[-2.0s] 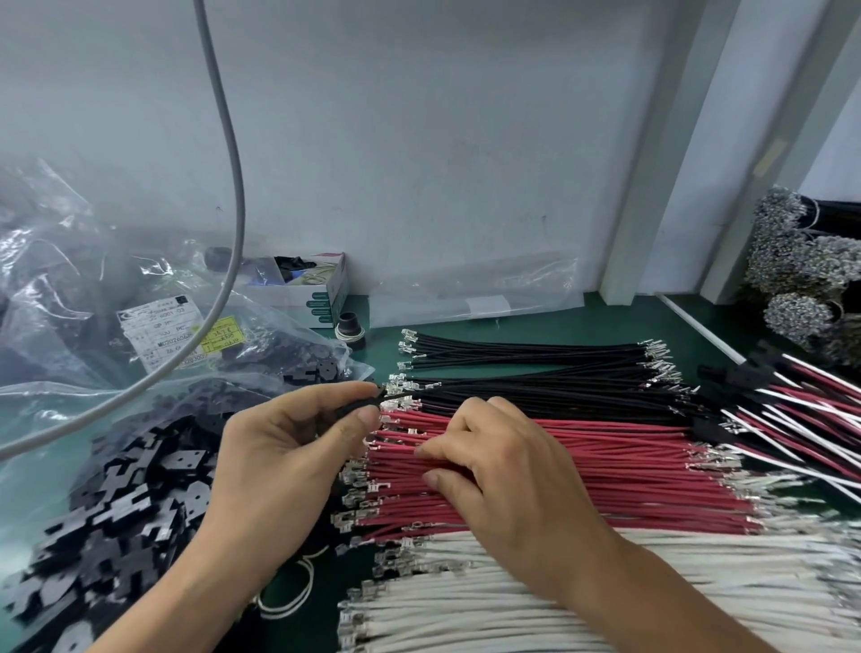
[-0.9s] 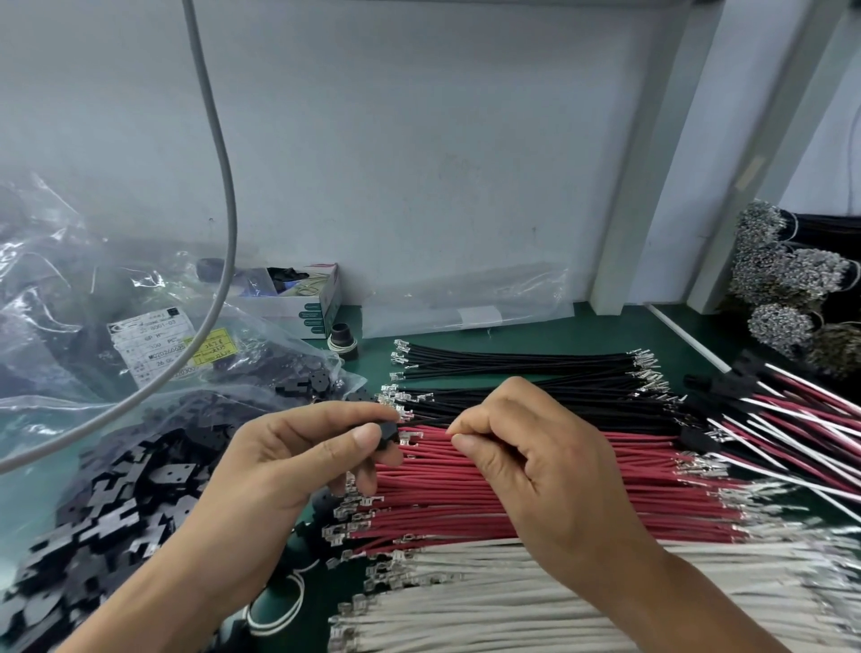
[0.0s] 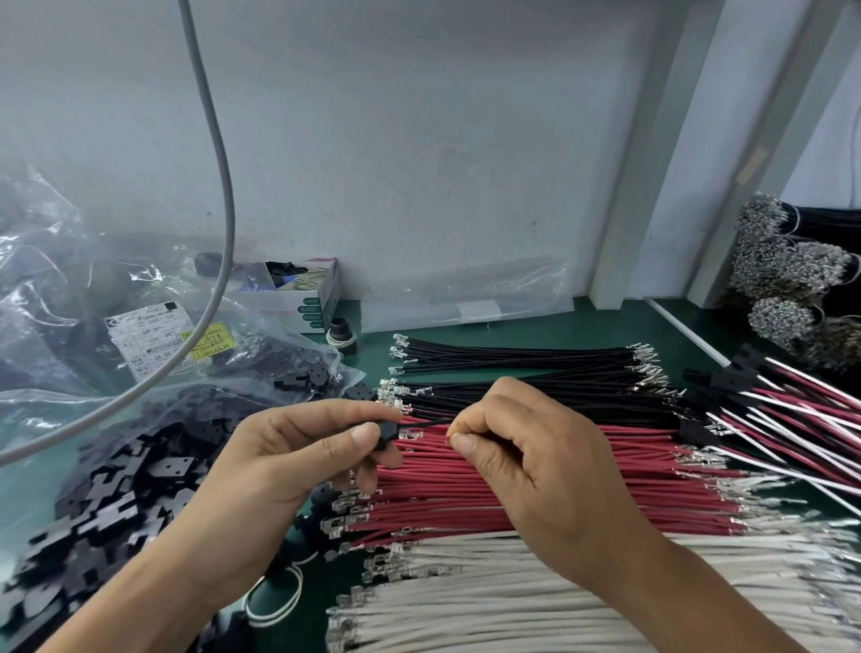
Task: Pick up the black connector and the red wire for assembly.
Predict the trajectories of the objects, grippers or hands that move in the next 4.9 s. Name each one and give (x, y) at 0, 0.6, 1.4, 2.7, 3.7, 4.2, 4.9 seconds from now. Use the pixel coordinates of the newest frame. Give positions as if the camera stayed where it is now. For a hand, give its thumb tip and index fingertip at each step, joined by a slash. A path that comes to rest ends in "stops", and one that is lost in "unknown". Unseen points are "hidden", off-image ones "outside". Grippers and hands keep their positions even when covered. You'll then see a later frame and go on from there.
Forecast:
black plastic connector: (385, 432) (397, 442) (389, 452) (376, 445) stops
red wire with terminals: (436, 435) (432, 445) (431, 457) (429, 448) (427, 455) (428, 450) (425, 457)
white wire with terminals: hidden hidden hidden (444, 494) (649, 502) (640, 508) (635, 522)
left hand: (369, 438)/(388, 417) (379, 440)/(403, 423) (414, 471)/(421, 440) (391, 467)/(397, 433) (395, 471)/(403, 438) (396, 463)/(404, 438) (402, 469)/(410, 449)
right hand: (458, 427)/(455, 445) (451, 430)/(445, 449) (440, 437)/(447, 455) (458, 486)/(454, 499) (457, 444)/(442, 439) (449, 429)/(437, 428) (450, 435)/(435, 436)

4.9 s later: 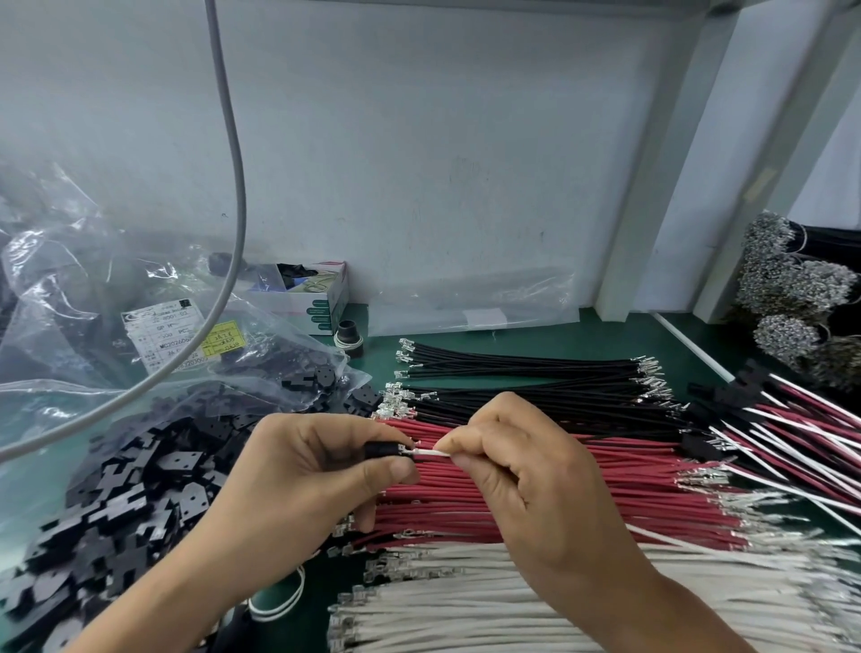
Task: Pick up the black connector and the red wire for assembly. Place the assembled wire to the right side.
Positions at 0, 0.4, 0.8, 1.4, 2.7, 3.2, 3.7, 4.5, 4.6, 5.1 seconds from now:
black plastic connector: (383, 450) (394, 455) (393, 455) (389, 506) (389, 506) (389, 506) (395, 466) (735, 395) (736, 399) (741, 402)
red wire with terminals: (430, 459) (437, 463) (432, 463) hidden hidden hidden (436, 470) (809, 426) (815, 433) hidden
white wire with terminals: (636, 530) (627, 511) (627, 499) (530, 519) (530, 519) (530, 519) (646, 511) (821, 406) (830, 412) outside
left hand: (408, 470)/(416, 451) (418, 479)/(424, 457) (417, 476)/(424, 455) (467, 507)/(449, 455) (455, 490)/(443, 468) (421, 455)/(417, 435) (413, 473)/(410, 456) (307, 427)/(318, 415) (300, 430)/(311, 417) (297, 443)/(300, 450)
right hand: (455, 439)/(440, 439) (451, 435)/(443, 430) (442, 439)/(448, 447) (501, 410)/(491, 357) (461, 464)/(443, 378) (460, 460)/(445, 402) (446, 460)/(452, 463) outside/(853, 418) outside/(858, 432) (487, 386)/(473, 370)

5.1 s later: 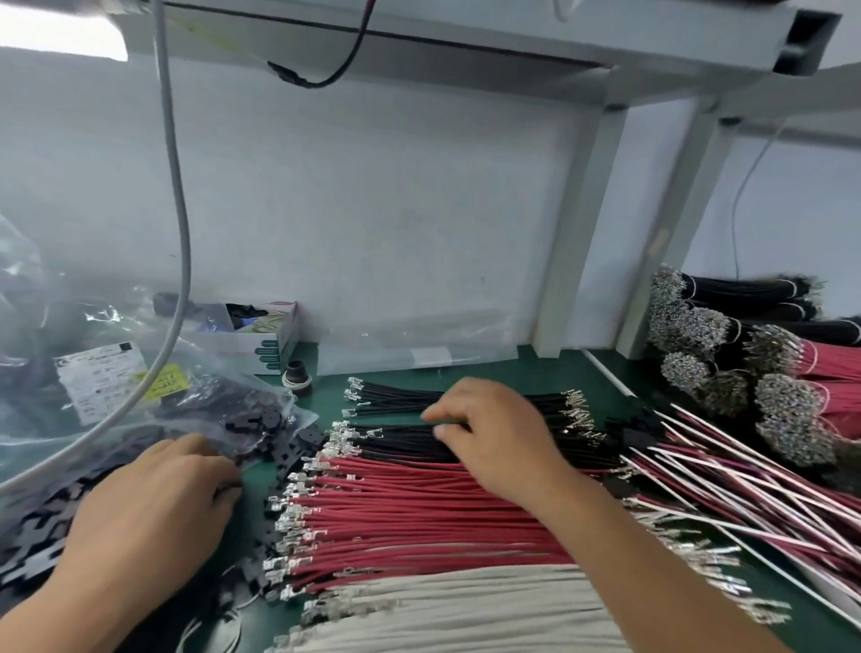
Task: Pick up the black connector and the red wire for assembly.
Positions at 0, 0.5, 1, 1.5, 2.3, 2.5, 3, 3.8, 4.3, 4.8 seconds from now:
black plastic connector: hidden (236, 471) (280, 435) (344, 478) (346, 490) (345, 494) (350, 494) (332, 471) (312, 464) (329, 468)
black wire with terminals: hidden (410, 410) (404, 446) (394, 465) (388, 487) (383, 491) (378, 488) (367, 467) (356, 469) hidden
red wire with terminals: hidden hidden hidden hidden hidden hidden hidden hidden (350, 528) (376, 462)
left hand: (240, 486)/(243, 493) (262, 480)/(261, 469) (296, 458)/(298, 417) (342, 506)/(341, 466) (350, 519)/(352, 482) (348, 519)/(352, 483) (358, 514)/(358, 480) (339, 483)/(337, 454) (326, 469)/(320, 446) (319, 474)/(327, 458)
right hand: (428, 422)/(416, 408) (422, 397)/(417, 401) (436, 443)/(422, 435) (417, 454)/(407, 455) (408, 470)/(399, 481) (400, 474)/(394, 484) (391, 476)/(391, 482) (389, 456)/(392, 461) (360, 524)/(366, 530) (398, 466)/(377, 463)

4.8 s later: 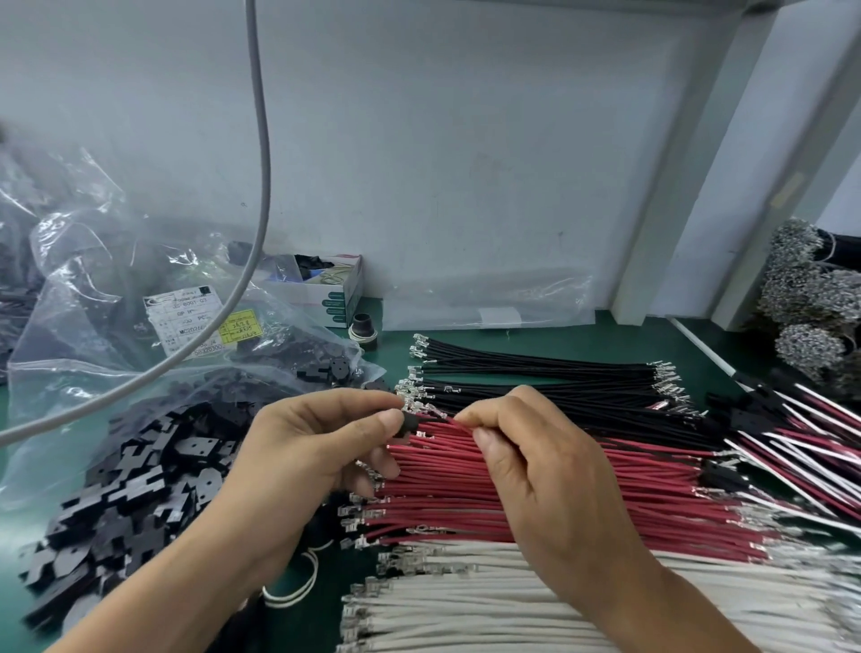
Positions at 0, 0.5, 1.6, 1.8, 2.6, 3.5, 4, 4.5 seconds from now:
black plastic connector: (405, 423) (406, 425) (425, 439) (419, 443) (414, 456) (416, 464) (408, 450) (403, 444)
red wire with terminals: (455, 421) (446, 428) (451, 446) (456, 449) (455, 465) (462, 472) (461, 460) (457, 458)
white wire with terminals: hidden hidden hidden hidden hidden (462, 569) (542, 460) (676, 481)
left hand: (396, 428)/(401, 412) (394, 422)/(405, 422) (423, 436)/(428, 423) (430, 474)/(442, 430) (432, 471)/(432, 451) (434, 479)/(436, 454) (425, 468)/(427, 438) (426, 466)/(423, 433)
right hand: (479, 427)/(455, 423) (484, 425)/(457, 424) (466, 452)/(450, 447) (469, 452)/(464, 457) (466, 502)/(477, 499) (461, 556)/(467, 552) (488, 455)/(493, 466) (479, 459)/(480, 466)

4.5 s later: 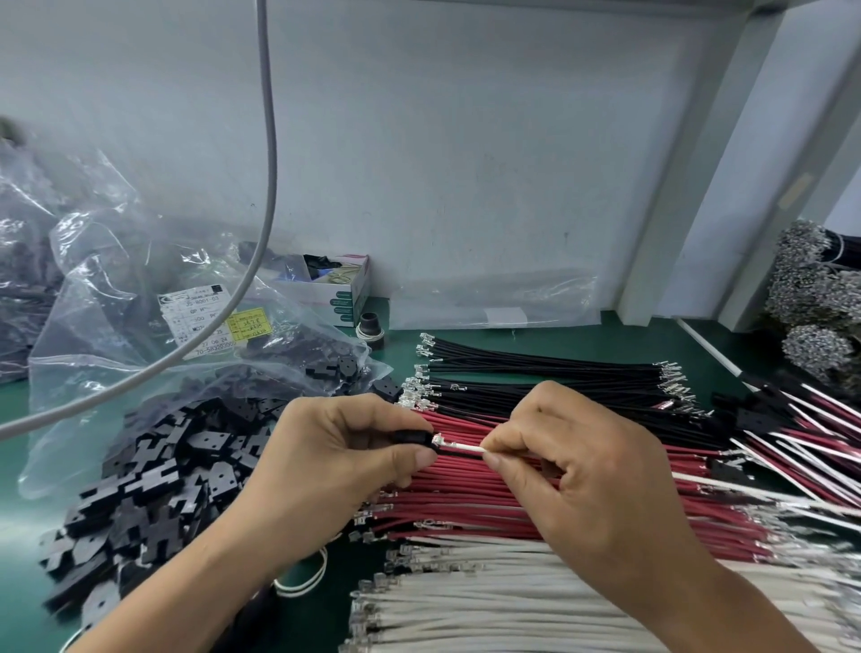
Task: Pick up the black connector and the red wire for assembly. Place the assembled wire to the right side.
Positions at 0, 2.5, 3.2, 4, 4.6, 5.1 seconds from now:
black plastic connector: (412, 439) hidden hidden hidden (763, 417) (769, 417)
red wire with terminals: (464, 452) hidden hidden hidden (800, 447) hidden
white wire with terminals: (681, 477) hidden hidden hidden (842, 457) hidden
black plastic connector: hidden hidden hidden hidden (379, 397) (369, 411)

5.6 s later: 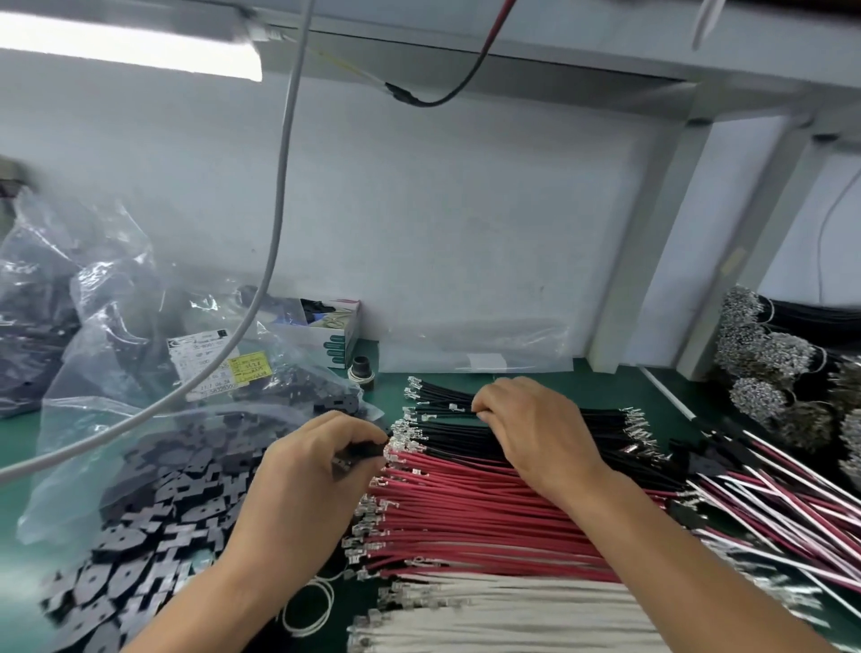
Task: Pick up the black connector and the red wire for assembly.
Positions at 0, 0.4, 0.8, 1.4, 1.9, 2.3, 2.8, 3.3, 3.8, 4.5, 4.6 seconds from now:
black plastic connector: (363, 451) (367, 456) (369, 458) (375, 444) (414, 467) (417, 474) (425, 487) (425, 488) (385, 454) (409, 455) (412, 455)
black wire with terminals: (474, 411) (476, 417) (484, 428) (504, 274) (466, 462) (464, 479) (460, 484) (450, 490) (430, 461) (449, 455) (451, 455)
red wire with terminals: hidden hidden hidden hidden hidden hidden hidden hidden (426, 507) (455, 466) (459, 465)
left hand: (383, 473)/(390, 448) (384, 475)/(393, 455) (386, 475)/(397, 458) (394, 462)/(391, 432) (424, 491)/(424, 456) (430, 503)/(432, 463) (436, 510)/(442, 476) (438, 509)/(447, 481) (398, 466)/(396, 443) (398, 458)/(406, 447) (406, 458)/(407, 451)
right hand: (477, 410)/(474, 413) (482, 412)/(472, 411) (486, 424)/(474, 417) (553, 280)/(530, 258) (489, 464)/(478, 455) (482, 478)/(473, 477) (472, 484)/(469, 485) (457, 483)/(460, 488) (429, 520)/(424, 499) (474, 470)/(467, 475) (478, 466)/(469, 472)

